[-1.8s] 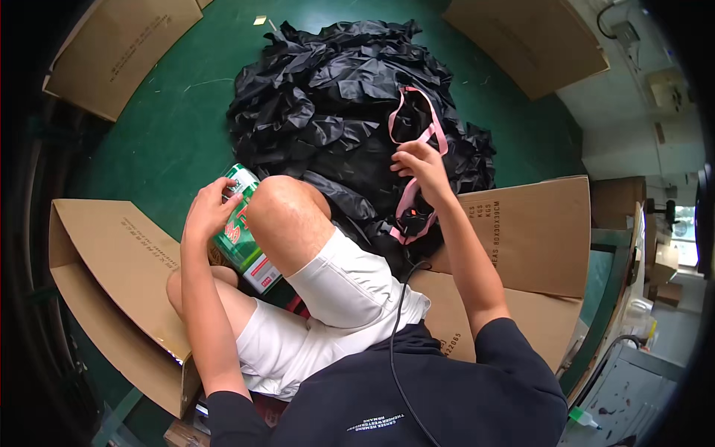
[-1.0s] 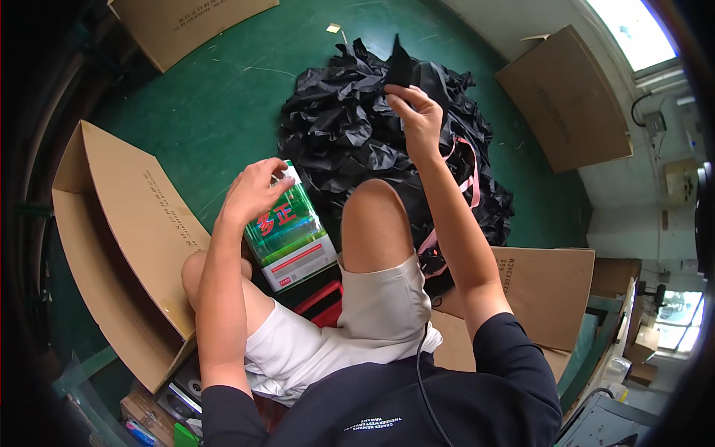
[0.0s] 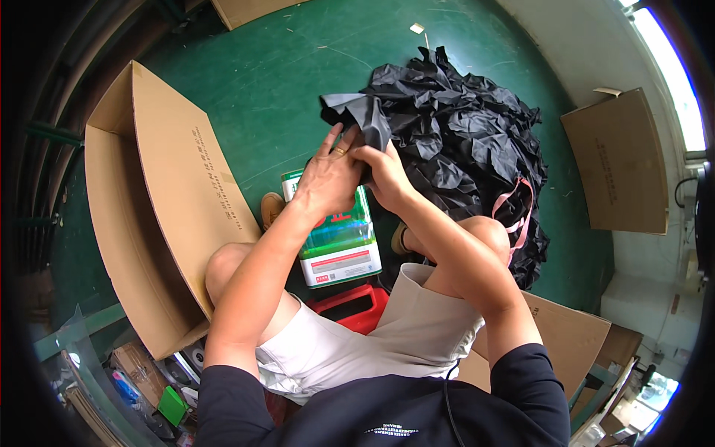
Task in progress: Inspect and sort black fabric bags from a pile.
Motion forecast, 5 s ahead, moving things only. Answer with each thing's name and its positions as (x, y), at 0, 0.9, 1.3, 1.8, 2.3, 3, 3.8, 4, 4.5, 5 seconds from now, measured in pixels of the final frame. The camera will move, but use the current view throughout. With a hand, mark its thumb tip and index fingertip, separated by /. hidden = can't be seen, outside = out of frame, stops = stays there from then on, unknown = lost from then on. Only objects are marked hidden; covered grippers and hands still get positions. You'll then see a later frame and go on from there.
black fabric bag: (357, 118) (335, 140) (337, 137) (333, 180) (339, 188) (390, 175) (346, 171) (361, 169) (358, 174) (349, 160)
left hand: (352, 177)/(363, 155) (313, 115)/(324, 134) (315, 120)/(317, 145) (282, 110)/(300, 114) (266, 107)/(285, 119) (364, 160)/(367, 143) (321, 144)/(336, 145) (350, 187)/(355, 158) (330, 163)/(334, 164) (281, 138)/(303, 132)
right hand: (356, 150)/(358, 132) (348, 188)/(352, 184) (341, 153)/(374, 111) (379, 130)/(369, 117) (421, 136)/(402, 125) (394, 128)/(379, 139) (382, 125)/(380, 125) (385, 124)/(384, 125) (400, 138)/(396, 132) (410, 113)/(401, 106)

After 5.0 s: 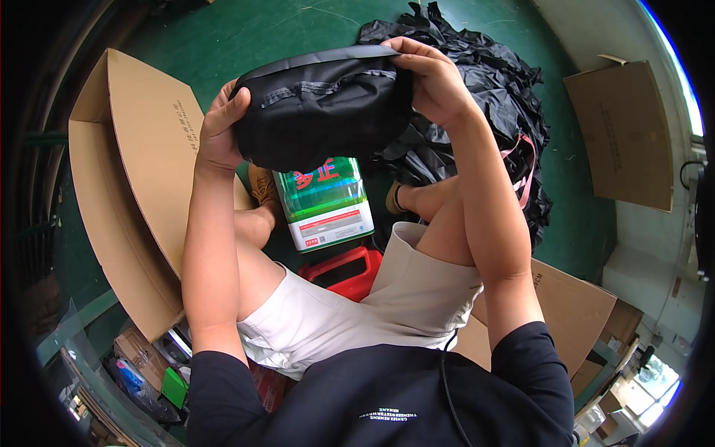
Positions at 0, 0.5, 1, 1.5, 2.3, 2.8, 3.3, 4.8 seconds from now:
black fabric bag: (324, 107) (343, 97) (339, 96) (307, 64) (334, 89) (346, 97) (320, 111) (290, 126)
left hand: (245, 89)/(271, 81) (250, 63)/(300, 81) (224, 61)/(281, 61) (208, 63)/(240, 39) (255, 66)/(253, 54) (266, 73)/(269, 62) (261, 87)/(259, 78) (258, 128)/(236, 118)
right hand: (395, 55)/(383, 48) (432, 38)/(402, 38) (440, 46)/(405, 37) (441, 88)/(405, 24) (378, 55)/(372, 41) (387, 45)/(384, 38) (357, 74)/(355, 65) (316, 122)/(316, 111)

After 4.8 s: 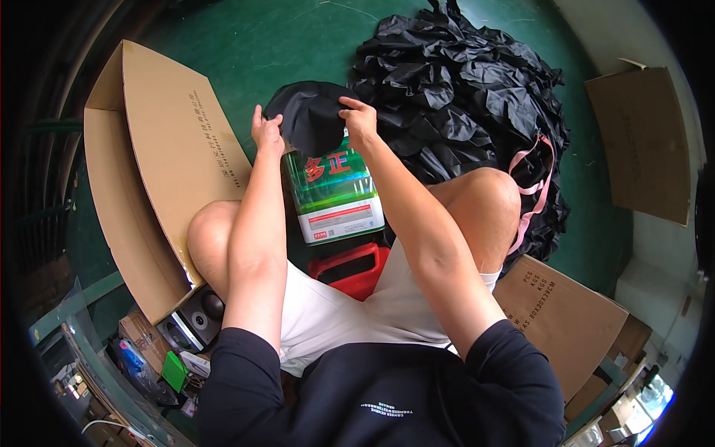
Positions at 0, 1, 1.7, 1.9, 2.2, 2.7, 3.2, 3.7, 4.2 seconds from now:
black fabric bag: (312, 116) (340, 168) (343, 159) (342, 163) (339, 165) (339, 176) (354, 160) (319, 151) (319, 151)
left hand: (280, 116)/(258, 106) (301, 162)/(284, 160) (305, 153)/(288, 151) (307, 157)/(291, 155) (304, 164)/(288, 163) (301, 171)/(288, 168) (345, 152)/(322, 128) (357, 187)/(337, 163) (360, 186)/(338, 162)
right hand: (337, 113)/(338, 102) (372, 152)/(375, 150) (370, 155)/(371, 153) (366, 154)/(367, 152) (365, 158)/(366, 155) (365, 169)/(367, 166) (366, 172)/(370, 170) (403, 130)/(414, 128) (427, 135)/(433, 132)

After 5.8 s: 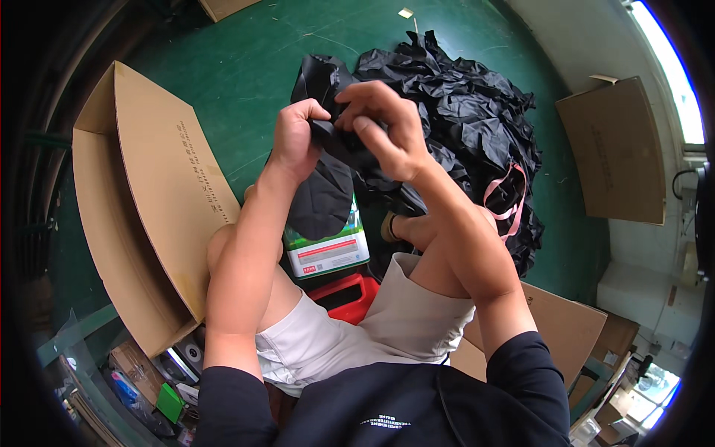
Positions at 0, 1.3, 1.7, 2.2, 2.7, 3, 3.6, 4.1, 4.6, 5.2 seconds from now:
black fabric bag: (335, 112) (333, 159) (330, 177) (346, 149) (353, 138) (343, 140) (327, 107) (332, 94) (320, 116) (302, 82)
left hand: (322, 114)/(329, 117) (315, 103)/(332, 116) (322, 109)/(338, 136) (304, 131)/(317, 120) (291, 90)/(303, 93) (252, 81)/(277, 83) (222, 85)/(239, 69) (262, 88)/(280, 75) (257, 88)/(261, 82) (247, 69)/(254, 67)
right hand: (360, 123)/(349, 102) (377, 109)/(359, 108) (369, 132)/(348, 125) (365, 102)/(375, 114) (388, 83)/(392, 94) (415, 143)/(387, 119) (433, 113)/(396, 90) (428, 51)/(386, 48) (370, 74)/(355, 77) (344, 53)/(338, 54)

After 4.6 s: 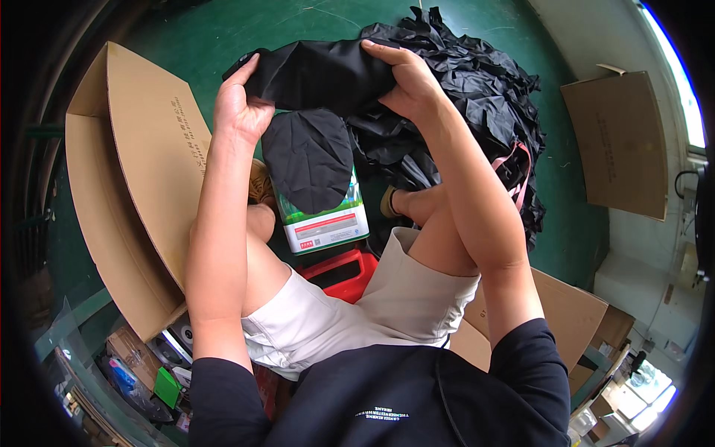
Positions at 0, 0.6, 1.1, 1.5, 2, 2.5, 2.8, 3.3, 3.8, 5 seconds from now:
black fabric bag: (318, 76) (299, 45) (313, 159) (315, 182) (318, 186) (329, 204) (328, 198) (317, 218) stops
black fabric bag: hidden hidden hidden hidden hidden hidden hidden hidden (432, 100) (338, 120)
left hand: (252, 55)/(257, 49) (242, 37)/(249, 36) (280, 144)/(282, 155) (280, 162)/(282, 168) (284, 179)/(283, 188) (296, 193)/(291, 196) (291, 196)/(278, 192) (343, 193)/(335, 178) (352, 179)/(347, 164) (306, 85)/(307, 100)
right hand: (372, 40)/(357, 43) (345, 20)/(339, 21) (338, 144)/(343, 146) (342, 173)/(339, 182) (341, 184)/(338, 190) (342, 199)/(345, 201) (356, 155)/(357, 153) (437, 146)/(433, 134) (430, 109)/(427, 103) (336, 121)/(333, 70)

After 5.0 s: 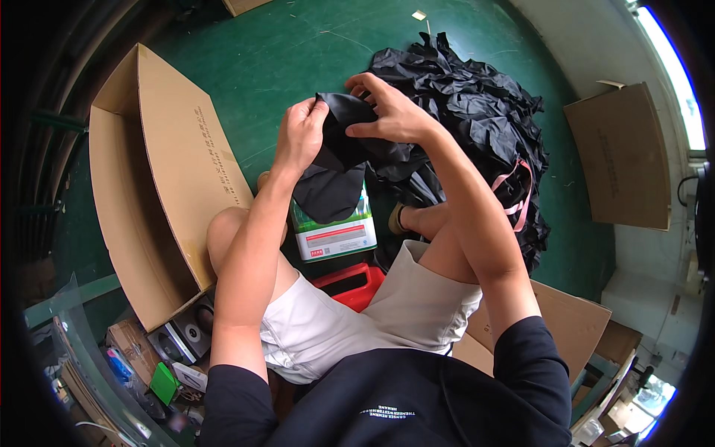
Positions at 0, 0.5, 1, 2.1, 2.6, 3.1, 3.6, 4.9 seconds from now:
black fabric bag: (352, 132) (361, 136) (353, 137) (337, 97) (366, 107) (383, 102) (361, 104) (338, 84)
left hand: (325, 99)/(325, 113) (333, 112)/(326, 111) (314, 107)/(325, 104) (240, 93)/(266, 71) (297, 112)/(311, 102) (333, 127)/(345, 122) (256, 109)/(273, 65) (255, 79)/(297, 71)
right hand: (350, 132)/(349, 88) (379, 100)/(364, 96) (397, 85)/(385, 78) (442, 50)/(414, 42) (429, 57)/(423, 31) (435, 56)/(433, 22) (452, 57)/(453, 31) (400, 60)/(386, 56)

